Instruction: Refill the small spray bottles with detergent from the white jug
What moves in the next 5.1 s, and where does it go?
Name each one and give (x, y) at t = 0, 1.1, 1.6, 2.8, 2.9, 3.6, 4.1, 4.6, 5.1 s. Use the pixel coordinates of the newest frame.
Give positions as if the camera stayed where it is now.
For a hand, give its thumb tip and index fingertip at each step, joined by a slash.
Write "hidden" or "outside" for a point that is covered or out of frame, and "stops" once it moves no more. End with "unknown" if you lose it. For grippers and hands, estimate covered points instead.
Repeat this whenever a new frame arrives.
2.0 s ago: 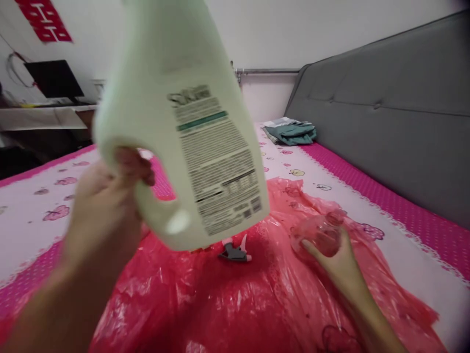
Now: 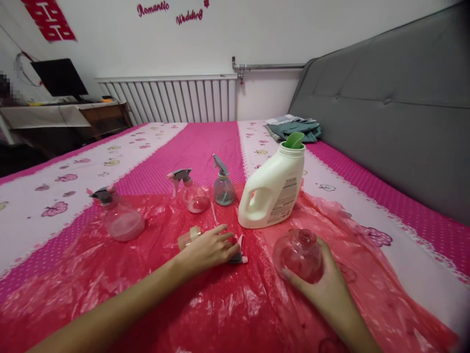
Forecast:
clear pink spray bottle: (298, 256) (257, 241) (203, 180) (199, 190) (200, 189) (195, 202) (195, 216) (191, 197) (187, 189)
grey and pink spray head: (235, 255) (223, 206) (166, 126) (168, 140) (165, 138) (173, 147) (165, 146) (170, 140) (133, 130)
left hand: (233, 251)/(237, 249) (235, 224)/(226, 196) (177, 153)/(171, 134) (169, 153)/(170, 141) (173, 156)/(170, 143) (176, 163)/(167, 139) (153, 163)/(160, 136) (167, 157)/(161, 133) (138, 149)/(125, 129)
right hand: (283, 263)/(302, 234) (250, 252)/(260, 217) (188, 203)/(206, 160) (183, 207)/(205, 175) (186, 204)/(205, 176) (193, 192)/(199, 187) (202, 183)/(183, 202) (187, 190)/(201, 184) (180, 205)/(210, 180)

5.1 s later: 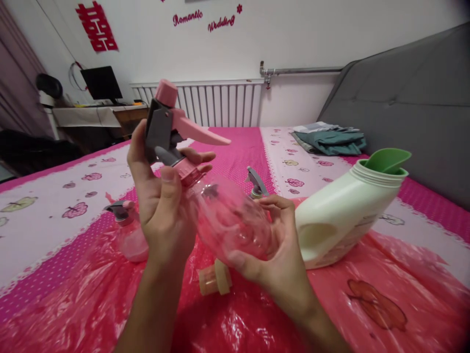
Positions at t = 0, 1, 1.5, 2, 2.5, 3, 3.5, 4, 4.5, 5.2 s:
clear pink spray bottle: (231, 221) (235, 237) (215, 224) (228, 220) (230, 223) (232, 223) (234, 214) (232, 224) (224, 237) (230, 226)
grey and pink spray head: (164, 129) (178, 137) (147, 135) (156, 138) (168, 134) (164, 146) (153, 163) (140, 176) (135, 186) (134, 166)
left hand: (171, 162)/(153, 127) (209, 185)/(190, 173) (179, 181)/(159, 168) (154, 176)/(182, 173) (182, 171)/(173, 168) (187, 171)/(173, 148) (180, 168)/(177, 151) (176, 187)/(166, 153) (164, 204)/(155, 146) (155, 174)/(208, 175)
right hand: (224, 253)/(260, 206) (263, 201)/(210, 228) (246, 256)/(240, 194) (257, 217)/(234, 210) (258, 213)/(225, 224) (266, 207)/(228, 209) (233, 237)/(248, 202) (261, 212)/(228, 217) (251, 214)/(210, 271) (269, 209)/(221, 219)

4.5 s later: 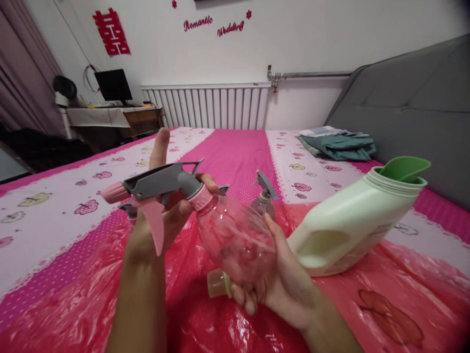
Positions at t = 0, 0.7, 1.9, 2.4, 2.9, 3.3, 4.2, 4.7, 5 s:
clear pink spray bottle: (236, 239) (244, 229) (240, 224) (239, 236) (241, 237) (272, 218) (177, 243) (187, 243) (187, 243)
grey and pink spray head: (158, 186) (173, 167) (146, 165) (160, 176) (152, 179) (218, 72) (151, 217) (165, 215) (165, 215)
left hand: (186, 204)/(175, 148) (185, 177)/(227, 178) (136, 158)/(200, 152) (195, 174)/(204, 195) (202, 179)/(208, 197) (258, 205)/(241, 152) (195, 245)/(176, 219) (182, 267)/(177, 243) (131, 236)/(116, 231)
right hand: (262, 217)/(223, 272) (285, 213)/(233, 221) (225, 260)/(279, 210) (227, 272)/(264, 208) (226, 287)/(254, 210) (235, 263)/(292, 209) unknown

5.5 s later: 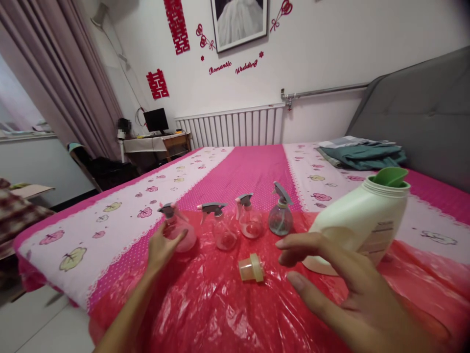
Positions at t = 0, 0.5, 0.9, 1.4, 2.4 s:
frosted pink spray bottle: (180, 234) (169, 244) (217, 268) (301, 296) (324, 310)
grey and pink spray head: (168, 211) (138, 206) (204, 216) (286, 224) (317, 245)
left hand: (187, 228)/(177, 219) (174, 244)/(156, 215) (226, 264)/(213, 232) (313, 290)/(291, 241) (332, 274)/(315, 248)
right hand: (288, 265)/(282, 255) (440, 168)/(430, 169) (344, 181)/(337, 182) (291, 338)/(294, 255) (310, 326)/(326, 269)

